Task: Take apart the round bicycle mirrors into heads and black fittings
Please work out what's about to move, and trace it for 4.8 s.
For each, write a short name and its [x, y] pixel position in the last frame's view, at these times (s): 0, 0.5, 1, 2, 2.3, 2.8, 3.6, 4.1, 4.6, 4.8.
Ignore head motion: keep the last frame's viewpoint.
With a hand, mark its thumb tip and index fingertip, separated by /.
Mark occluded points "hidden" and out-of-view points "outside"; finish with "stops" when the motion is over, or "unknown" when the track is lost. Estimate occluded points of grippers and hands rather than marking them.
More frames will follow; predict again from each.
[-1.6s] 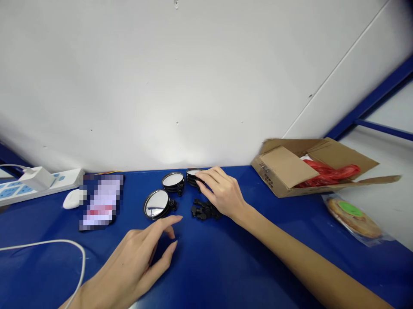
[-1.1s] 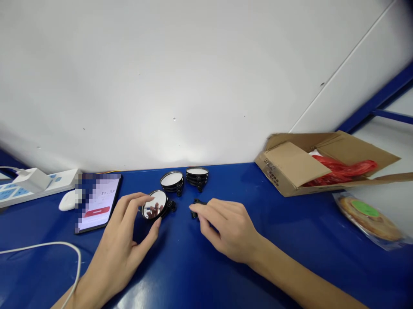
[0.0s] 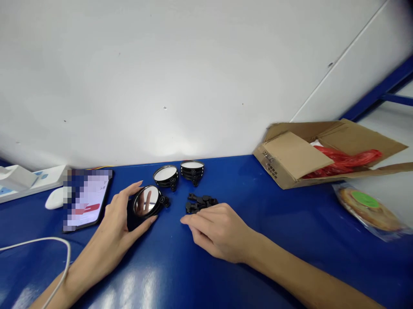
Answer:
round black-rimmed mirror head: [146, 201] [146, 201] [144, 201] [141, 201] [154, 222] [160, 231] [159, 233] [161, 236] [159, 230] [159, 229]
black plastic mirror fitting: hidden hidden hidden hidden hidden hidden [195, 212] [193, 218] [189, 222] [189, 222]
right hand: [193, 222]/[184, 224] [195, 223]/[187, 226] [198, 204]/[190, 200] [209, 201]/[198, 198] [198, 203]/[196, 203] [194, 212]/[194, 212] [192, 219]/[183, 211] [180, 223]/[195, 219] [180, 233]/[189, 224] [181, 232]/[185, 223]

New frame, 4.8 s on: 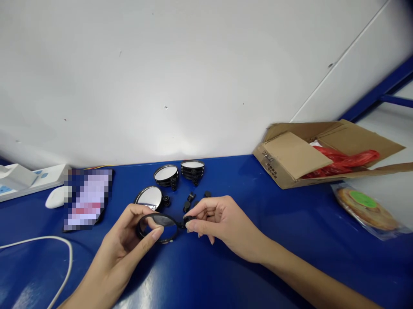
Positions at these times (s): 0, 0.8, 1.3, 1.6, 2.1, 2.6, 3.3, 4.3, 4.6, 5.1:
round black-rimmed mirror head: [159, 227] [153, 223] [154, 226] [154, 229] [154, 230] [155, 231] [155, 229] [160, 240] [162, 246] [165, 248]
black plastic mirror fitting: [189, 221] [186, 221] [187, 223] [186, 226] [186, 226] [186, 226] [184, 231] [188, 236] [187, 239] [190, 241]
left hand: [157, 225]/[153, 218] [155, 223]/[150, 211] [154, 222]/[155, 214] [152, 228]/[156, 214] [152, 230]/[157, 216] [158, 224]/[161, 219] [160, 220]/[162, 215] [172, 250]/[170, 218] [174, 256]/[173, 222] [179, 262]/[177, 227]
right hand: [182, 231]/[185, 222] [179, 230]/[182, 224] [179, 234]/[181, 227] [181, 233]/[182, 229] [180, 232]/[181, 230] [180, 232]/[181, 229] [180, 236]/[176, 228] [183, 240]/[181, 236] [192, 235]/[183, 231] [199, 207]/[198, 205]

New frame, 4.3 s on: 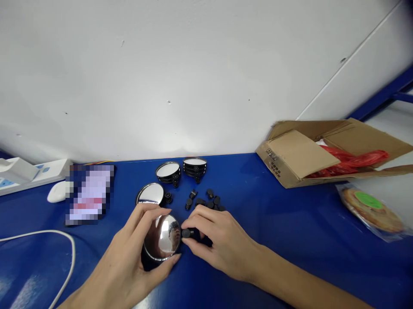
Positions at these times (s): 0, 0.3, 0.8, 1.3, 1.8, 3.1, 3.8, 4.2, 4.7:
round black-rimmed mirror head: [161, 237] [164, 242] [167, 244] [168, 244] [172, 243] [169, 252] stops
black plastic mirror fitting: [190, 233] [189, 236] [192, 239] [192, 239] [194, 255] [194, 260] stops
black plastic mirror fitting: hidden hidden [204, 207] [202, 210] [201, 212] [198, 214] stops
left hand: [173, 247]/[172, 215] [176, 252]/[175, 219] [181, 259]/[179, 225] [178, 255]/[178, 224] [162, 258]/[187, 227] [157, 219]/[155, 199] [154, 212]/[158, 189] [154, 208]/[151, 186] [154, 206]/[146, 184]
right hand: [185, 237]/[183, 234] [194, 232]/[185, 229] [201, 205]/[200, 202] [200, 209]/[196, 205] [200, 209]/[196, 206] [198, 212]/[196, 213] stops

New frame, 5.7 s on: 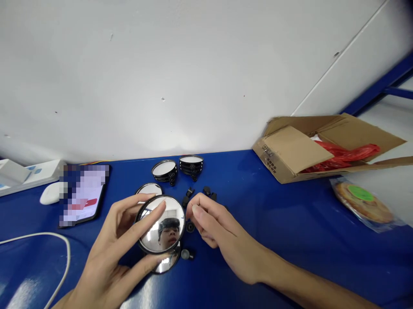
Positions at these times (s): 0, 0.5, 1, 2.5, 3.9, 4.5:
round black-rimmed mirror head: [161, 224] [167, 241] [162, 239] [155, 236] [156, 235] [173, 232]
black plastic mirror fitting: [196, 224] [197, 232] [203, 208] [187, 216] [187, 226] [200, 223]
left hand: [158, 242]/[163, 206] [165, 234]/[166, 204] [166, 227]/[166, 218] [173, 236]/[166, 221] [162, 231]/[160, 208] [162, 266]/[167, 204]
right hand: [190, 204]/[192, 224] [174, 236]/[195, 246] [196, 206]/[195, 217] [186, 221]/[194, 217] [183, 234]/[179, 227] [200, 230]/[194, 233]

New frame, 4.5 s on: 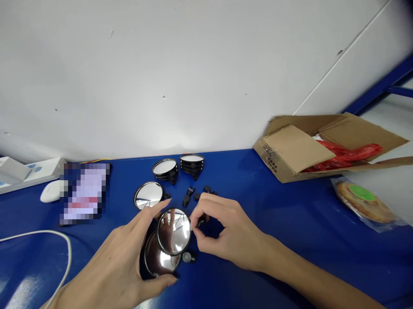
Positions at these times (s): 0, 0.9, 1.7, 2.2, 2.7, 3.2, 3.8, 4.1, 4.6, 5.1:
round black-rimmed mirror head: [174, 231] [181, 220] [187, 226] [190, 229] [192, 229] stops
black plastic mirror fitting: [188, 257] [186, 263] [178, 271] [175, 276] [175, 280] stops
black plastic mirror fitting: [201, 222] [203, 233] [206, 240] [208, 260] [207, 262] [208, 261] stops
left hand: [163, 265]/[167, 202] [157, 265]/[172, 204] [156, 260]/[176, 208] [168, 261]/[178, 208] [167, 259]/[181, 214] [169, 256]/[175, 219] [152, 215]/[155, 192] [154, 213]/[165, 190] [151, 209]/[165, 191] [155, 211]/[152, 185]
right hand: [201, 229]/[195, 232] [199, 235]/[190, 227] [186, 236]/[182, 214] [183, 238]/[195, 214] [184, 236]/[197, 217] [185, 235]/[196, 215] [188, 223]/[196, 207] [205, 204]/[210, 204] [205, 205]/[210, 205] [210, 200]/[207, 201]

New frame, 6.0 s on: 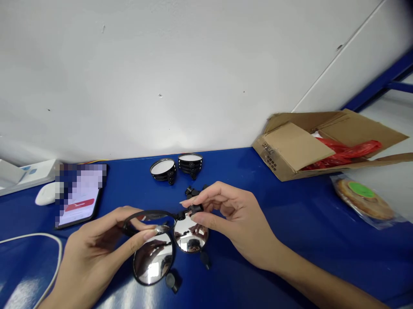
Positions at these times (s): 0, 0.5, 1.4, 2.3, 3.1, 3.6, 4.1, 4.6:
round black-rimmed mirror head: [150, 221] [149, 225] [148, 232] [149, 231] [155, 233] [155, 229] [160, 223] [163, 244]
black plastic mirror fitting: [196, 209] [194, 216] [192, 223] [190, 220] [190, 223] [192, 227] [189, 241] [176, 287]
left hand: [154, 228]/[148, 227] [150, 231]/[146, 232] [152, 239]/[143, 242] [154, 238]/[147, 241] [161, 242]/[153, 249] [158, 231]/[157, 199] [158, 219]/[160, 202] [150, 228]/[156, 212]
right hand: [189, 215]/[194, 207] [185, 224]/[188, 213] [184, 240]/[197, 222] [182, 228]/[184, 218] [180, 234]/[178, 224] [183, 235]/[180, 226] [185, 243]/[182, 224] [179, 298]/[161, 223]

